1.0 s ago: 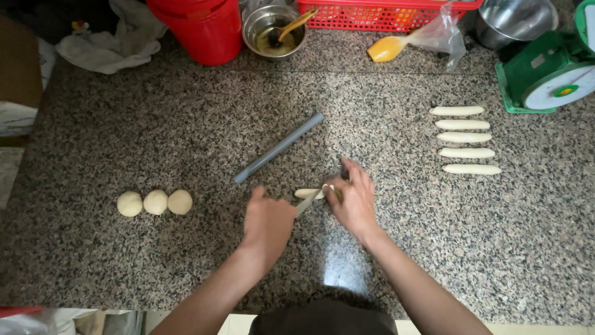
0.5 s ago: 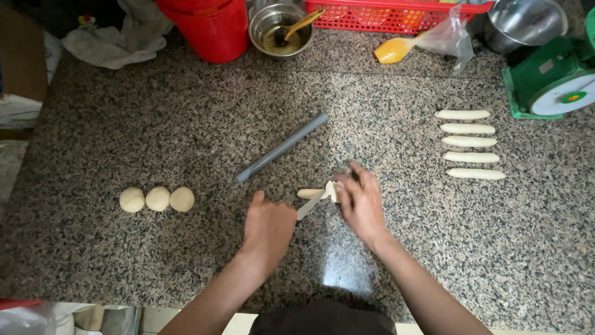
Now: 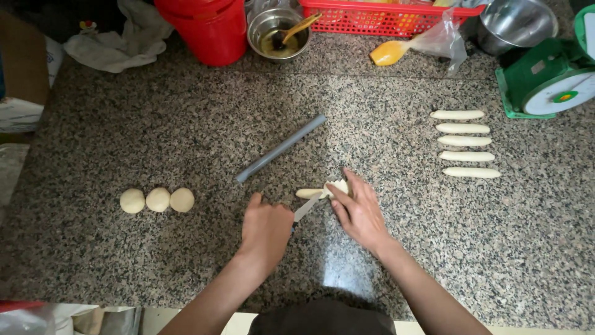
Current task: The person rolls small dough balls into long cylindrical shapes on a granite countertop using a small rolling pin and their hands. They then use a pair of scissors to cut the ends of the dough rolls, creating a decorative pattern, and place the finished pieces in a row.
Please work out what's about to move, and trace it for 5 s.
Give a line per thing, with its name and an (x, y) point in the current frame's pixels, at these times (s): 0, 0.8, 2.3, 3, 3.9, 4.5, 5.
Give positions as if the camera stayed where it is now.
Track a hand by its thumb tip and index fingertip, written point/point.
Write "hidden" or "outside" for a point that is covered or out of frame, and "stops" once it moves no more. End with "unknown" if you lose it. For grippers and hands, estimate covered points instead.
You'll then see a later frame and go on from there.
left hand: (273, 227)/(271, 239) (280, 203)/(277, 195) (279, 218)/(278, 235) (276, 203)/(275, 194) (276, 217)/(272, 233) (270, 226)/(267, 238) (278, 207)/(277, 185)
right hand: (333, 203)/(325, 188) (331, 204)/(324, 194) (335, 202)/(343, 206) (327, 199)/(323, 196) (321, 196)/(321, 192) (329, 192)/(325, 187) (331, 201)/(326, 190)

